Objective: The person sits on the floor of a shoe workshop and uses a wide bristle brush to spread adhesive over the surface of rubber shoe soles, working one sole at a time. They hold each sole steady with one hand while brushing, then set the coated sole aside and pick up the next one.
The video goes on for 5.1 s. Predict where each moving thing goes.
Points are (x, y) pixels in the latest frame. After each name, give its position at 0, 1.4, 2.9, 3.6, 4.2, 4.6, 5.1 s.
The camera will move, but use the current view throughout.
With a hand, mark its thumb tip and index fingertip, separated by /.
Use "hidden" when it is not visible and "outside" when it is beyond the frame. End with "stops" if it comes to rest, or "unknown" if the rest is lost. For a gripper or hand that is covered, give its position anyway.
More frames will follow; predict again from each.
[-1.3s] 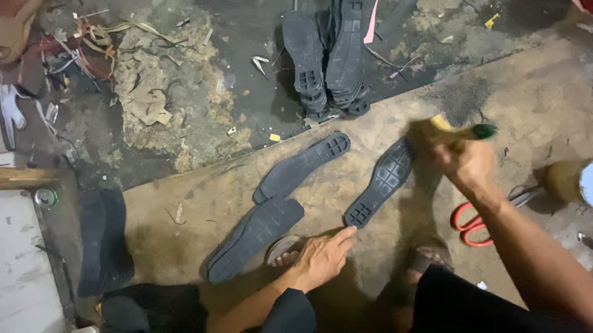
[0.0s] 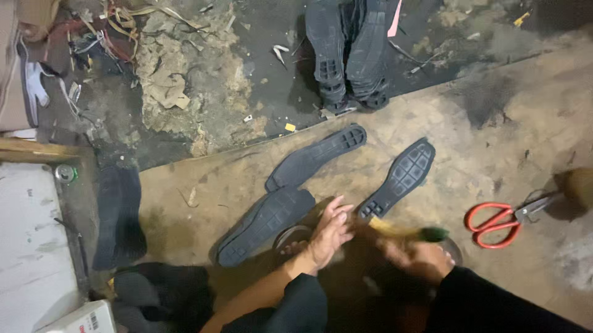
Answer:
wide brush with yellow and green handle: (397, 231) (529, 181) (386, 243) (449, 145) (500, 147) (383, 188) (484, 153)
black rubber shoe sole: (398, 180) (407, 161) (403, 154) (376, 186) (359, 175) (358, 190) (269, 218)
left hand: (342, 214)/(343, 198) (361, 197)/(360, 181) (356, 194)/(362, 178) (337, 217)/(341, 206) (315, 206)/(321, 194) (322, 221)/(327, 210) (237, 257)/(238, 244)
right hand: (380, 263)/(379, 257) (511, 184)/(509, 193) (383, 250)/(379, 249) (432, 157)/(433, 153) (470, 146)/(468, 152) (393, 197)/(389, 193) (464, 179)/(468, 172)

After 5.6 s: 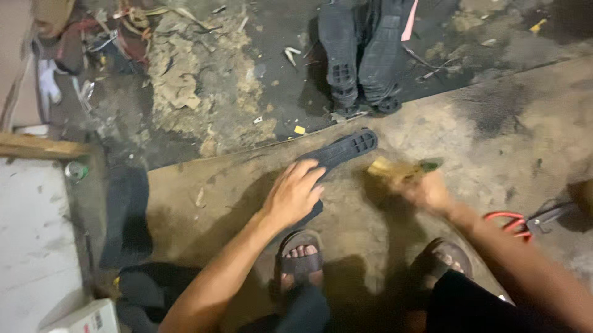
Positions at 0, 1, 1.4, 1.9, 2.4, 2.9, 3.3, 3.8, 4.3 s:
wide brush with yellow and green handle: (398, 170) (519, 159) (400, 193) (399, 243) (423, 219) (411, 221) (407, 230) (421, 176) (407, 243)
black rubber shoe sole: (329, 157) (395, 190) (391, 196) (404, 186) (407, 182) (407, 180) (407, 181) (403, 184) (403, 185)
left hand: (319, 191)/(320, 170) (354, 210)/(353, 197) (354, 231)/(354, 215) (359, 218)/(362, 213) (354, 213)/(362, 213) (354, 211)/(362, 212) (350, 211)/(361, 212) (357, 254)/(365, 239) (357, 247)/(364, 237)
right hand: (403, 186)/(397, 176) (490, 167)/(490, 160) (411, 205)/(402, 194) (402, 246)/(398, 237) (399, 241)/(400, 237) (401, 241)/(409, 247) (401, 250)/(399, 243) (429, 191)/(419, 180) (406, 254)/(404, 247)

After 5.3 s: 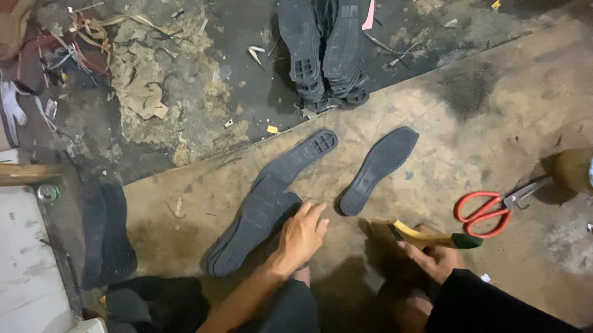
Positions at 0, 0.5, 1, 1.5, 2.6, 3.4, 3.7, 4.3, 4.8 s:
wide brush with yellow and green handle: (419, 238) (430, 135) (372, 231) (374, 220) (399, 160) (352, 238) (408, 139) (392, 222) (410, 204)
black rubber shoe sole: (378, 170) (371, 173) (380, 168) (366, 155) (358, 178) (264, 234) stops
black rubber shoe sole: (295, 161) (295, 161) (295, 161) (295, 161) (295, 161) (295, 161) (295, 161) (302, 148) (316, 157)
left hand: (330, 218)/(328, 201) (345, 236)/(350, 220) (337, 199)/(337, 185) (330, 184)/(332, 170) (327, 216)/(330, 202) (222, 257)/(218, 240) (280, 206)/(280, 188) (321, 152)/(332, 113) (297, 155)/(279, 129)
right hand: (410, 246)/(405, 243) (420, 151)/(417, 143) (383, 247)/(371, 225) (386, 229)/(380, 220) (391, 181)/(383, 169) (367, 237)/(359, 242) (406, 155)/(399, 151) (392, 237)/(388, 228) (407, 215)/(413, 220)

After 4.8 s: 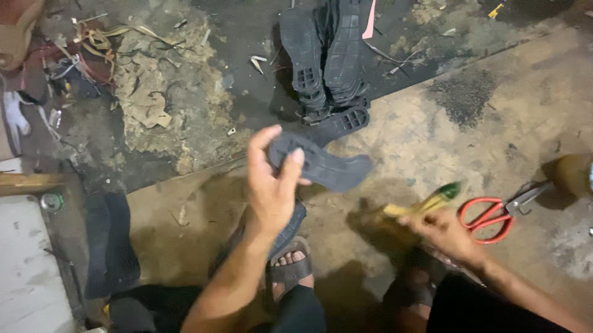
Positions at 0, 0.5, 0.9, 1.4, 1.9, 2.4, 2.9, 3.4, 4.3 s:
wide brush with yellow and green handle: (412, 209) (377, 226) (442, 151) (379, 244) (396, 226) (400, 236) (406, 230) (447, 133) (379, 274)
black rubber shoe sole: (320, 165) (375, 193) (377, 195) (382, 186) (387, 178) (386, 181) (385, 179) (381, 185) (386, 177)
left hand: (300, 163)/(283, 137) (342, 236)/(337, 221) (345, 227)/(343, 220) (336, 216)/(342, 219) (337, 213)/(346, 218) (336, 213)/(345, 216) (344, 225)/(348, 228) (353, 247)/(352, 238) (365, 226)/(369, 202)
right hand: (409, 220)/(415, 225) (382, 216)/(371, 218) (420, 171)/(421, 166) (383, 251)/(391, 251) (385, 249)/(394, 252) (393, 257)/(397, 254) (397, 261)/(391, 252) (433, 157)/(436, 148) (382, 286)/(379, 276)

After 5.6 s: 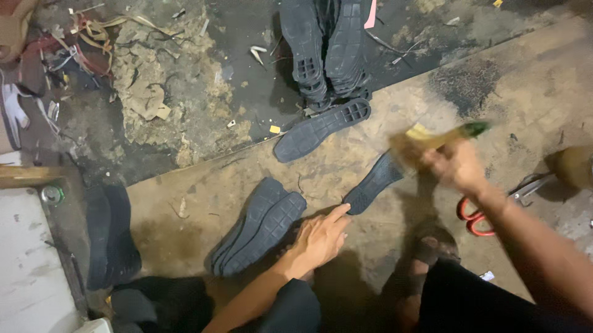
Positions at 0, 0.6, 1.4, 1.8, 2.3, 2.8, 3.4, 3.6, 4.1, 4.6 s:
wide brush with yellow and green handle: (434, 141) (388, 243) (373, 208) (406, 165) (474, 141) (396, 240) (395, 238) (391, 239) (391, 241) (421, 169)
black rubber shoe sole: (378, 179) (388, 173) (368, 164) (363, 174) (347, 193) (269, 224) stops
black rubber shoe sole: (321, 130) (321, 130) (321, 130) (321, 130) (321, 130) (321, 130) (331, 130) (347, 147) (365, 187) (390, 185)
left hand: (341, 237)/(347, 221) (351, 206)/(350, 189) (327, 207)/(333, 195) (331, 210)/(333, 201) (313, 230)/(318, 220) (229, 245)/(223, 230) (321, 141)/(324, 119) (337, 152)/(331, 138) (325, 190)/(335, 166) (354, 224)/(357, 199)
right hand: (429, 157)/(425, 147) (380, 256)/(375, 241) (371, 222)/(368, 213) (399, 184)/(401, 164) (459, 156)/(458, 153) (391, 255)/(386, 243) (390, 253)/(385, 240) (385, 253)/(380, 241) (382, 254)/(385, 245) (416, 185)/(414, 180)

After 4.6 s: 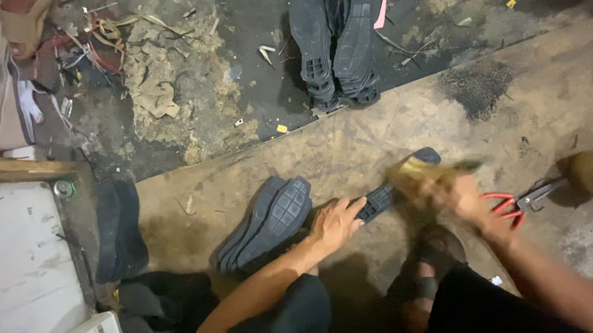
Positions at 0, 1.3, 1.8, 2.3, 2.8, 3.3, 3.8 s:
wide brush with yellow and green handle: (428, 171) (388, 221) (422, 210) (411, 222) (392, 226) (395, 250) (385, 256)
black rubber shoe sole: (397, 186) (408, 178) (410, 176) (410, 177) (408, 178) (408, 179) (470, 177)
left hand: (359, 224)/(362, 200) (348, 202)/(355, 198) (348, 203)/(356, 199) (346, 203)/(354, 199) (345, 202)/(354, 199) (360, 213)/(357, 196) (416, 194)/(429, 180)
right hand: (422, 187)/(420, 182) (392, 233)/(402, 242) (403, 227)/(416, 239) (393, 238)/(408, 247) (391, 240)/(402, 245) (383, 266)/(383, 258) (379, 273)/(376, 262)

